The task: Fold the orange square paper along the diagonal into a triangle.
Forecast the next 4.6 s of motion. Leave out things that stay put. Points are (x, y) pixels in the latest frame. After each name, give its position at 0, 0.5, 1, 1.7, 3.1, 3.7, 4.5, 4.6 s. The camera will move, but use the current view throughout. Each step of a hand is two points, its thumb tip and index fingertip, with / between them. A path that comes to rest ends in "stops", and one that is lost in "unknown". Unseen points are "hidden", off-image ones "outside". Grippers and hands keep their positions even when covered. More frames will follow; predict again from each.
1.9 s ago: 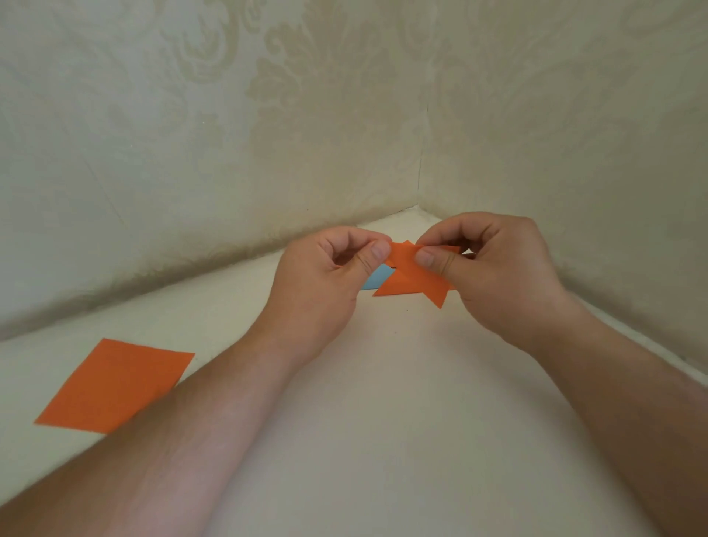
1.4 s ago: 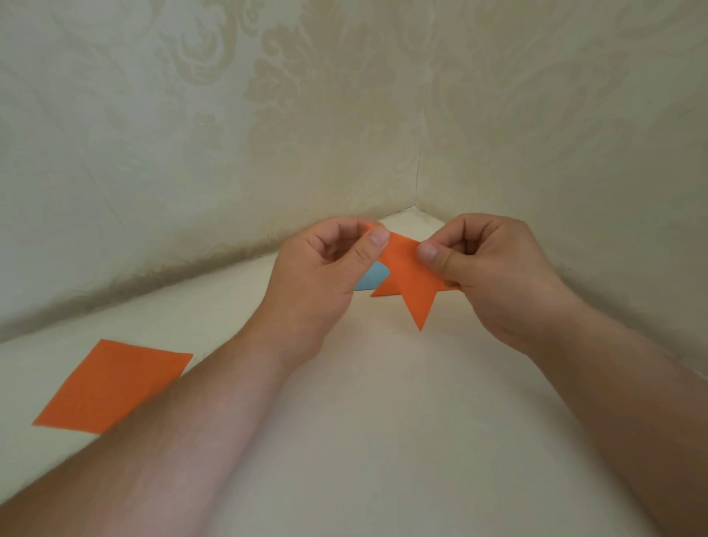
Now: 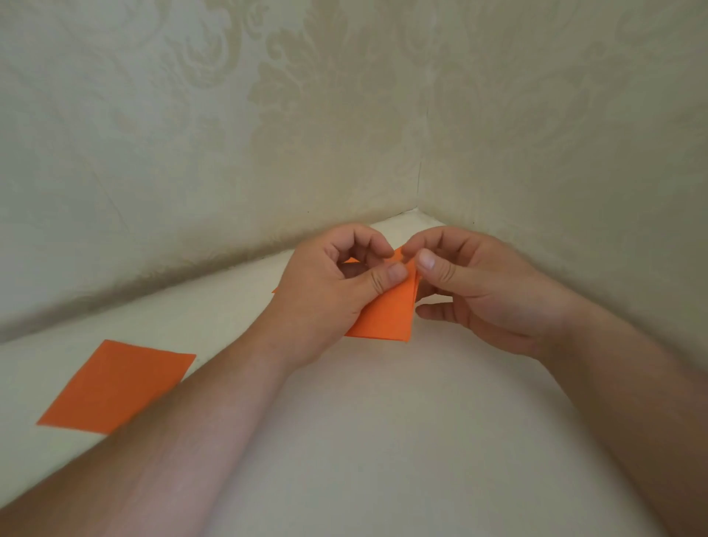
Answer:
orange square paper: (387, 303) (416, 290) (407, 259) (380, 267) (404, 218) (403, 214) (397, 220) (400, 223)
left hand: (406, 270)/(392, 255) (416, 284)/(401, 263) (393, 269)/(391, 233) (374, 239)/(370, 227) (352, 287)/(388, 248) (387, 255)/(377, 247) (399, 263)/(387, 241) (401, 268)/(386, 242)
right hand: (416, 260)/(410, 264) (430, 243)/(431, 254) (442, 232)/(436, 242) (401, 272)/(403, 276) (415, 262)/(412, 253) (409, 249)/(421, 250) (406, 259)/(418, 236) (397, 267)/(405, 236)

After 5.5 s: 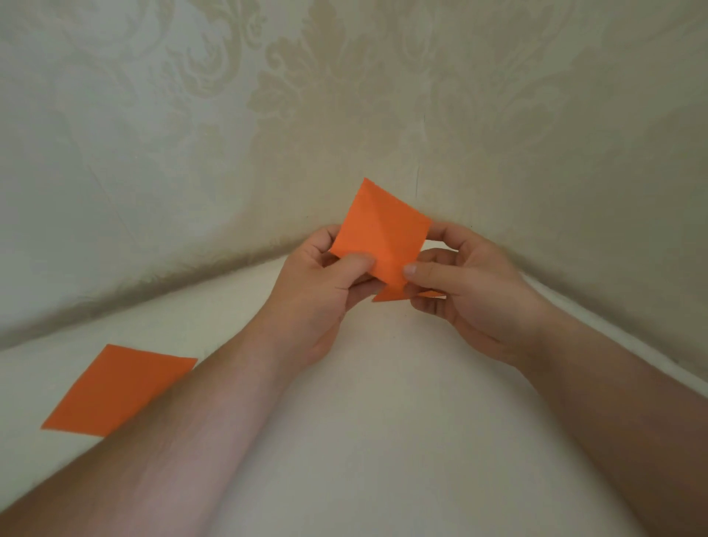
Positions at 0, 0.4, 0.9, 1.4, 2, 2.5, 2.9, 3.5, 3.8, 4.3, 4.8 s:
orange square paper: (382, 233) (415, 291) (420, 290) (412, 315) (413, 319) (420, 311) (436, 305) (442, 299) (445, 299) (443, 300) (434, 306)
left hand: (373, 260)/(370, 239) (382, 272)/(376, 252) (376, 278)/(391, 250) (390, 263)/(406, 253) (394, 270)/(409, 256) (393, 267)/(403, 255) (393, 267)/(399, 262) (392, 261)/(395, 266) (395, 267)/(400, 254) (399, 270)/(397, 257) (400, 273)/(380, 240)
right hand: (401, 269)/(402, 239) (426, 237)/(422, 215) (426, 259)/(430, 261) (403, 263)/(400, 272) (405, 259)/(406, 273) (412, 261)/(410, 261) (416, 259)/(410, 249) (413, 256)/(424, 215) (415, 253)/(427, 219) (416, 255)/(427, 220) (411, 262)/(412, 260)

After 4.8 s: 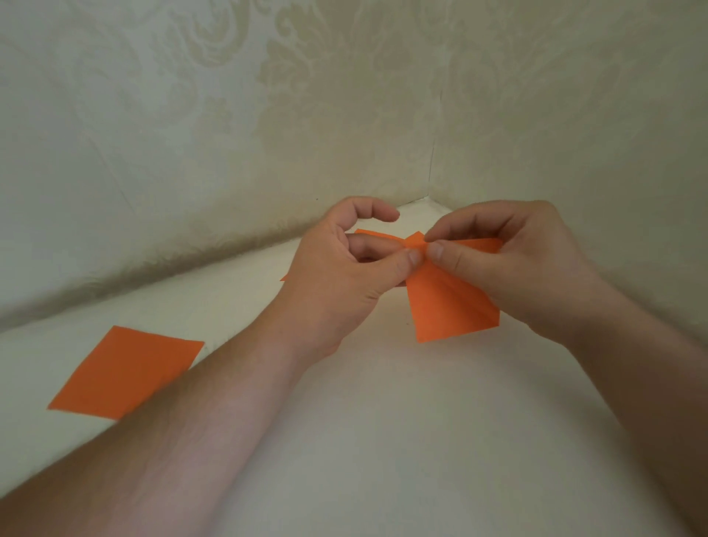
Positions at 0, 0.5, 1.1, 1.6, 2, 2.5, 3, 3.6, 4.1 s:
orange square paper: (451, 291) (451, 303) (456, 295) (444, 302) (436, 305) (438, 306) (438, 305) (434, 285) (417, 224)
left hand: (416, 257)/(395, 221) (418, 264)/(404, 230) (411, 251)/(426, 259) (415, 263)/(424, 266) (413, 273)/(422, 265) (415, 284)/(418, 271) (418, 279)/(418, 271) (393, 250)/(404, 246) (366, 241)/(370, 237)
right hand: (428, 245)/(430, 242) (431, 254)/(430, 260) (430, 246)/(434, 256) (422, 250)/(426, 260) (415, 247)/(420, 259) (417, 254)/(422, 261) (416, 253)/(422, 259) (433, 239)/(427, 229) (427, 276)/(419, 244)

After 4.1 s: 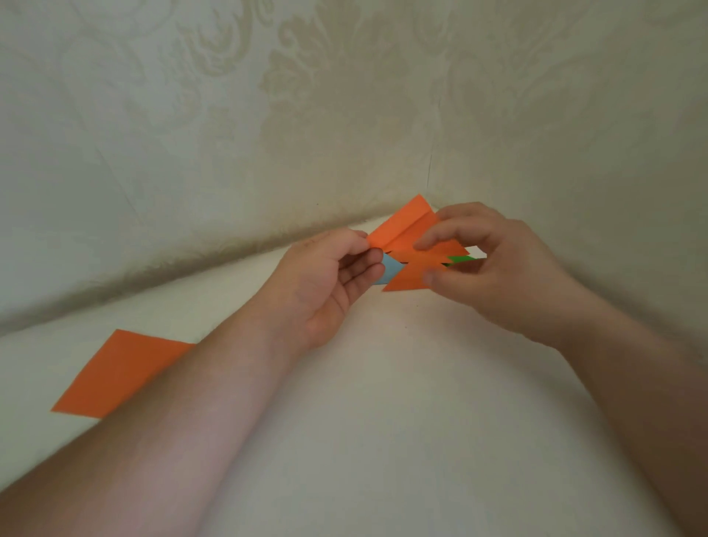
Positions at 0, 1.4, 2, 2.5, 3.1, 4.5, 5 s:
orange square paper: (416, 229) (450, 270) (440, 282) (450, 276) (441, 272) (413, 264) (402, 280)
left hand: (366, 246)/(370, 242) (411, 276)/(418, 278) (398, 270)/(406, 271) (402, 273)/(409, 263) (405, 268)/(419, 264) (371, 255)/(383, 252) (387, 232)/(394, 231)
right hand: (426, 280)/(418, 249) (425, 268)/(427, 277) (425, 258)/(437, 267) (440, 248)/(440, 259) (426, 262)/(421, 264) (425, 269)/(429, 278) (406, 255)/(406, 261)

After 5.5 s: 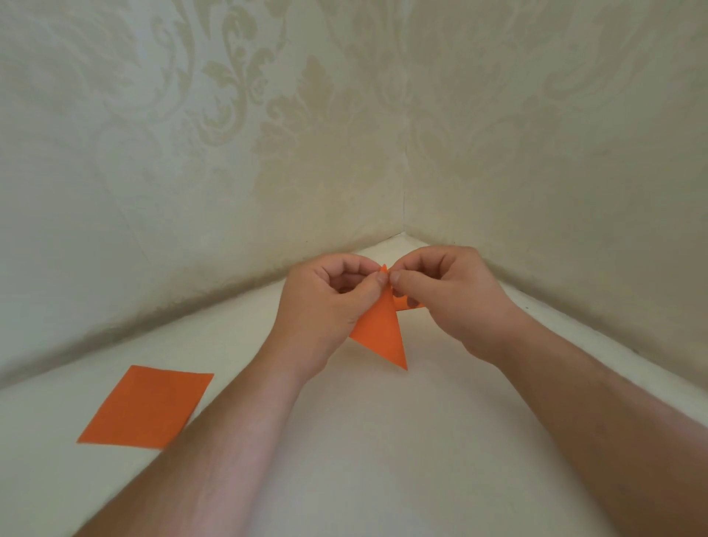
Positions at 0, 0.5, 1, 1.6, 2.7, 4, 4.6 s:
orange square paper: (381, 324) (388, 320) (394, 320) (397, 279) (386, 294) (358, 321) (358, 321)
orange square paper: (146, 406) (146, 406) (146, 406) (146, 406) (146, 406) (146, 406) (133, 447)
left hand: (382, 276)/(382, 276) (386, 280)/(389, 271) (380, 292)/(391, 292) (385, 284)/(389, 276) (369, 299)/(376, 292) (254, 301)/(264, 300) (163, 424)/(105, 353)
right hand: (394, 278)/(392, 288) (401, 273)/(396, 282) (402, 274)/(398, 284) (424, 259)/(426, 261) (398, 293)/(401, 293) (448, 285)/(429, 283) (448, 300)/(426, 301)

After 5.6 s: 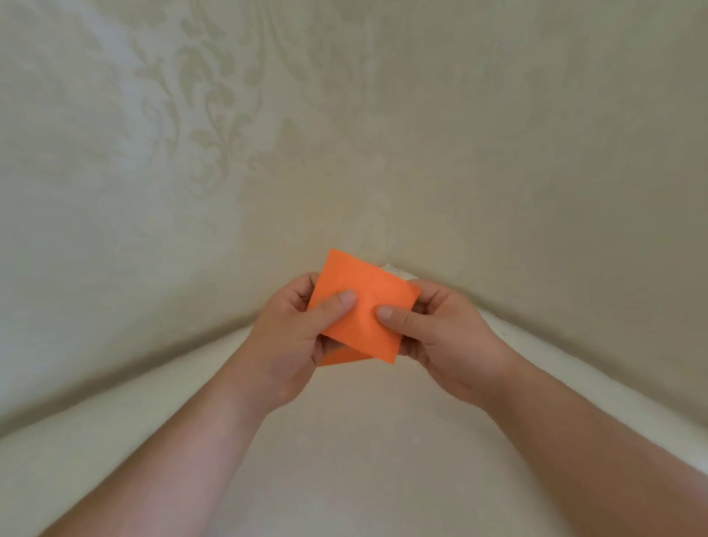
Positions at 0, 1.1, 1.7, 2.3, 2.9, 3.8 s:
orange square paper: (364, 306) (319, 317) (308, 319) (311, 356) (317, 335) (300, 343)
left hand: (362, 301)/(348, 293) (322, 307)/(326, 301) (315, 309)/(315, 292) (340, 324)/(340, 309) (334, 327)/(341, 314) (330, 324)/(338, 305)
right hand: (380, 314)/(370, 302) (378, 323)/(372, 322) (365, 349)/(360, 347) (365, 337)/(360, 320) (370, 325)/(369, 311) (378, 339)/(352, 318)

